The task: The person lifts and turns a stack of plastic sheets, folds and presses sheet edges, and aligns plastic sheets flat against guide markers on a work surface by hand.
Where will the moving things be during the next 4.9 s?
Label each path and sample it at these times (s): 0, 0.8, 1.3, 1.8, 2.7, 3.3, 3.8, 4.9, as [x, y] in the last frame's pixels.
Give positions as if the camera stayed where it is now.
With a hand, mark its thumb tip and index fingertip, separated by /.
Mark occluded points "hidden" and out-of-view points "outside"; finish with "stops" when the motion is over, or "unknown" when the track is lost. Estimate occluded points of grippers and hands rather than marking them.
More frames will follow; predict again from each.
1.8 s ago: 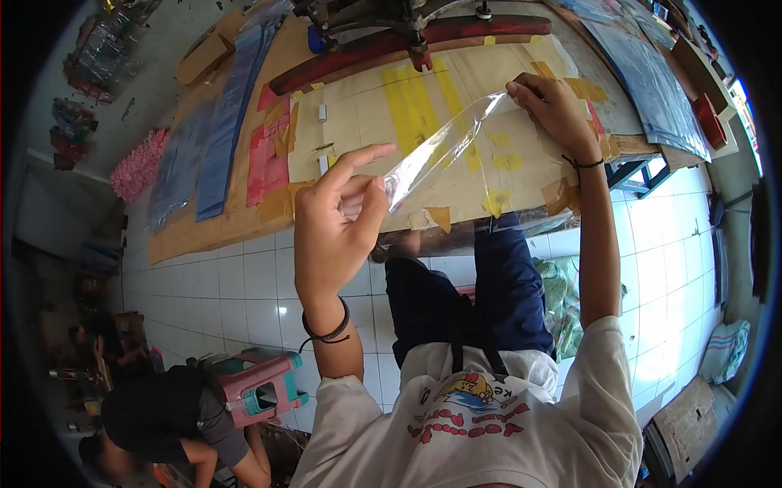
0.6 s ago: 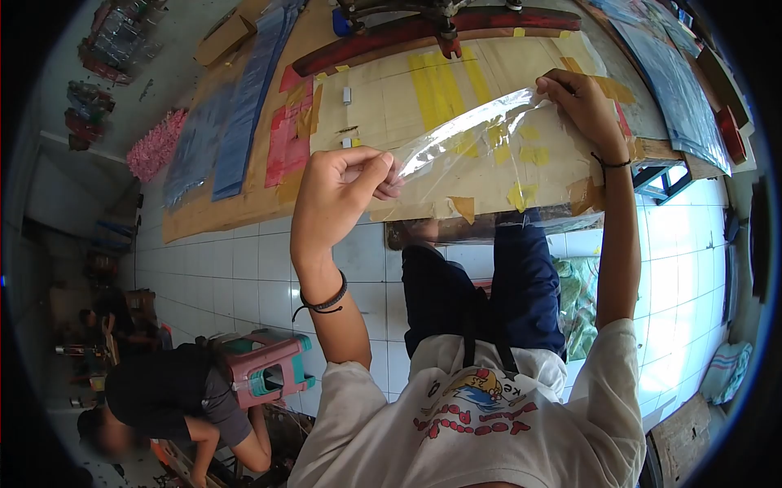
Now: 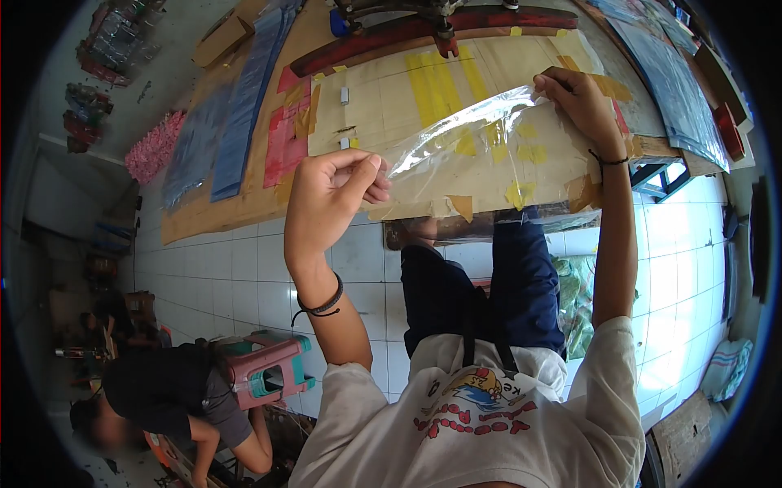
clear plastic sheet: [481, 159] [479, 150] [462, 125] [462, 125] hidden hidden hidden hidden
left hand: [376, 156]/[386, 168] [424, 132]/[409, 105] [186, 171]/[198, 170] [179, 181]/[187, 178] [173, 173]/[178, 181] [608, 124]/[600, 114] [647, 103]/[651, 79] [652, 102]/[653, 85]
right hand: [537, 81]/[539, 85] [544, 80]/[545, 89] [542, 75]/[539, 88] [542, 79]/[542, 93] [656, 102]/[666, 91] [659, 95]/[663, 92] [671, 85]/[675, 93] [679, 65]/[692, 77]

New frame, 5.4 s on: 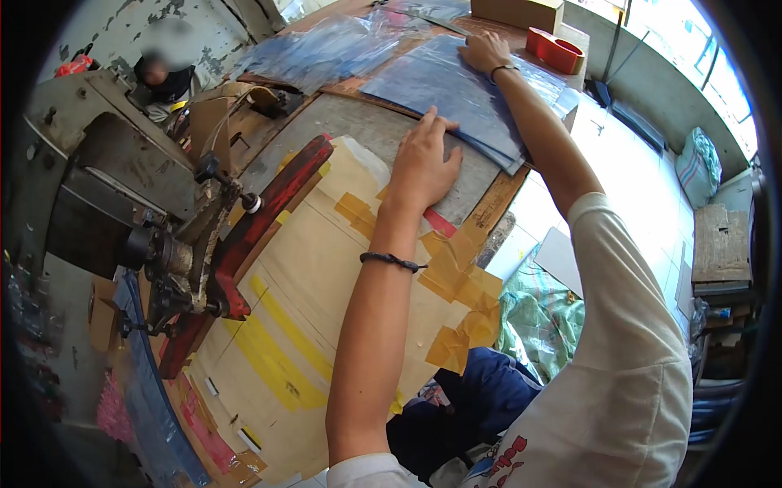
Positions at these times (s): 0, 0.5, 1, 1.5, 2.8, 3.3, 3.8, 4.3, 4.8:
stack of translucent blue plastic sheets: [464, 93] [470, 93] [469, 93] [477, 96] [493, 51] [305, 62] [200, 336] [185, 345] [176, 334]
left hand: [457, 149]/[452, 123] [463, 136]/[434, 111] [462, 134]/[420, 113] [455, 134]/[415, 114] [407, 84]/[418, 77] [56, 315]/[36, 218] [204, 456]/[173, 431] [182, 463]/[157, 429] [168, 444]/[136, 419]
right hand: [458, 51]/[471, 43] [477, 56]/[489, 54] [498, 52]/[507, 42] [516, 71]/[546, 66] [587, 6]/[585, 4] [569, 92]/[562, 57] [349, 296]/[343, 230] [330, 307]/[323, 239] [271, 277]/[263, 190]

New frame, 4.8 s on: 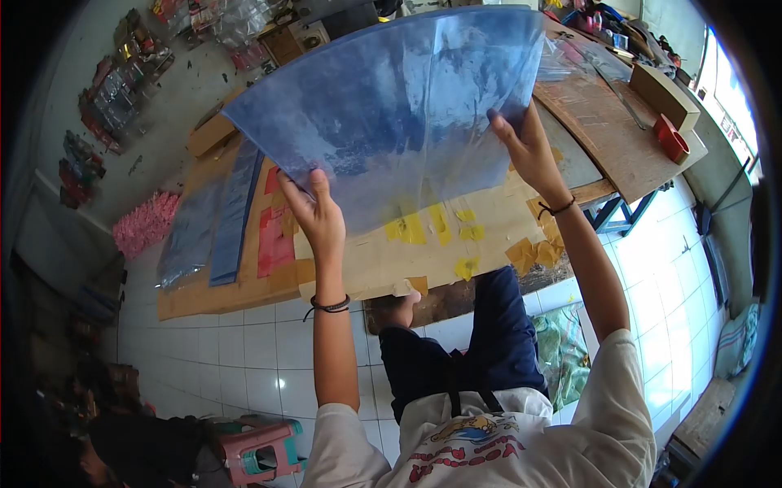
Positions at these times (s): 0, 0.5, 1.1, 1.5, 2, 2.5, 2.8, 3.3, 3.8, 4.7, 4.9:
stack of translucent blue plastic sheets: [397, 116] [389, 112] [389, 104] [386, 100] [386, 99] [387, 102] [389, 103] [379, 103] [378, 103] [396, 82] [398, 75]
left hand: [317, 170]/[284, 152] [320, 151]/[319, 149] [336, 148]/[335, 149] [336, 151]/[335, 150] [334, 155]/[338, 155] [342, 156]/[335, 150] [325, 158]/[326, 150] [253, 83]/[273, 87] [271, 92]/[282, 84] [268, 105]/[259, 93] [266, 108]/[259, 94]
right hand: [493, 117]/[497, 89] [475, 113]/[479, 100] [461, 66]/[469, 61] [462, 65]/[466, 62] [466, 124]/[465, 122] [473, 117]/[471, 120] [480, 118]/[479, 111] [479, 117]/[478, 103] [468, 117]/[478, 102] [478, 23]/[468, 25] [483, 28]/[467, 24]

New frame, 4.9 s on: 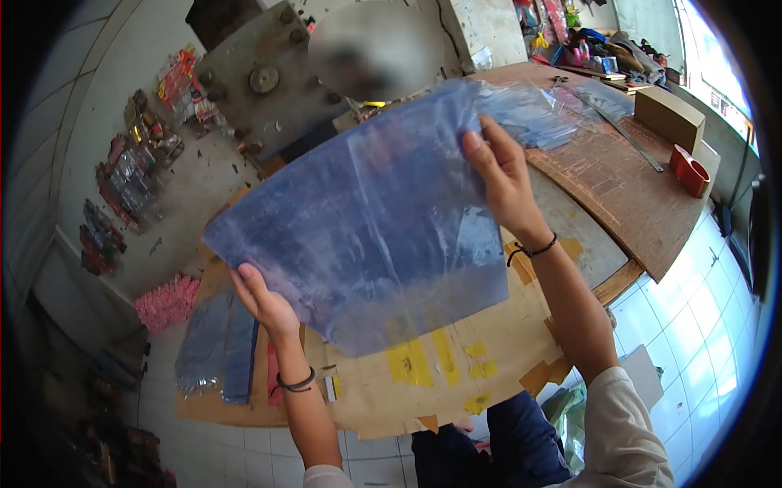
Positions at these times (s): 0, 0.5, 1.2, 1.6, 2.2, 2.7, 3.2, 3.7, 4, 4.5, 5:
stack of translucent blue plastic sheets: [373, 220] [367, 239] [368, 245] [365, 243] [360, 230] [363, 237] [351, 243] [357, 231] [358, 231] [359, 227] [358, 224]
left hand: [239, 266]/[234, 241] [260, 294]/[273, 254] [303, 315]/[303, 271] [305, 303]/[301, 269] [276, 270]/[280, 242] [283, 267]/[284, 239] [273, 278]/[277, 255] [286, 269]/[285, 247] [297, 269]/[296, 258] [287, 264]/[293, 244] [291, 250]/[295, 236]
right hand: [468, 137]/[448, 130] [484, 181]/[460, 159] [500, 255]/[458, 212] [476, 247]/[454, 207] [460, 143]/[436, 142] [464, 143]/[441, 150] [481, 145]/[455, 151] [466, 146]/[446, 141] [464, 147]/[448, 146] [455, 145]/[442, 141] [452, 141]/[439, 136]

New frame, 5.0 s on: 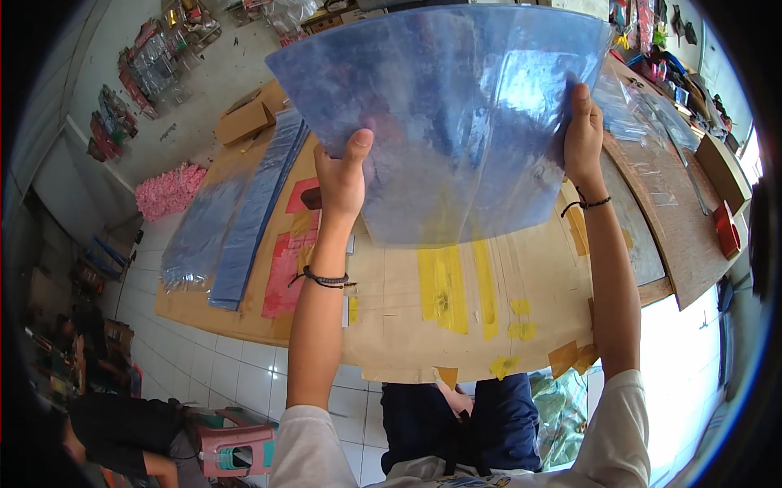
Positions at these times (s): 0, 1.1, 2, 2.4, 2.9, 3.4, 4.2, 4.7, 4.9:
stack of translucent blue plastic sheets: [450, 124] [450, 126] [450, 129] [449, 134] [462, 137] [465, 138] [457, 137] [451, 133] [451, 128]
left hand: [364, 127]/[364, 115] [363, 131]/[364, 126] [341, 141]/[353, 127] [296, 155]/[335, 122] [329, 158]/[353, 182] [329, 159]/[371, 172] [316, 171]/[368, 124] [306, 152]/[345, 118] [338, 146]/[349, 120]
right hand: [575, 82]/[551, 72] [584, 86]/[568, 116] [591, 96]/[569, 122] [597, 98]/[571, 98] [598, 92]/[574, 89] [600, 93]/[575, 87] [596, 94]/[575, 95] [594, 91]/[571, 87] [589, 89]/[571, 87]

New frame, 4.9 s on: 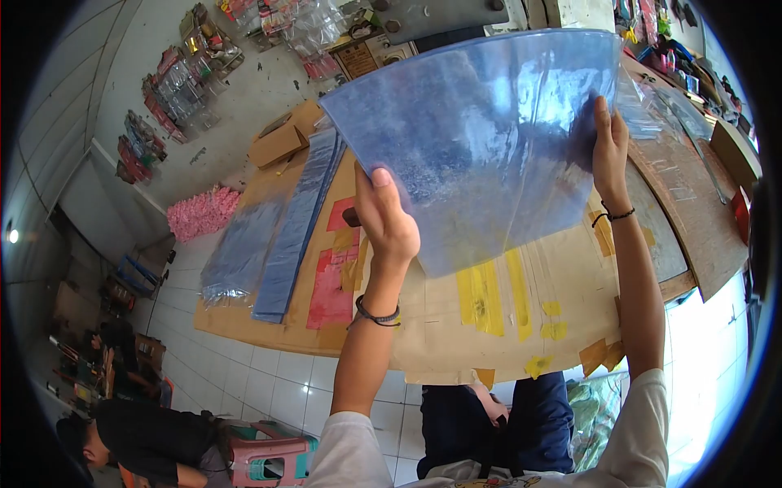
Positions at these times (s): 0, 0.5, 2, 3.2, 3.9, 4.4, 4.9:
stack of translucent blue plastic sheets: [479, 146] [475, 144] [682, 243] [714, 215] [707, 209] hidden hidden
left hand: [383, 168]/[389, 144] [392, 168]/[391, 155] [683, 242]/[652, 204] [619, 437]/[653, 395] [621, 432]/[633, 393] unknown
right hand: [597, 98]/[582, 96] [587, 99]/[577, 94] [728, 222]/[708, 230] [701, 253]/[702, 239] [699, 252]/[701, 238] unknown

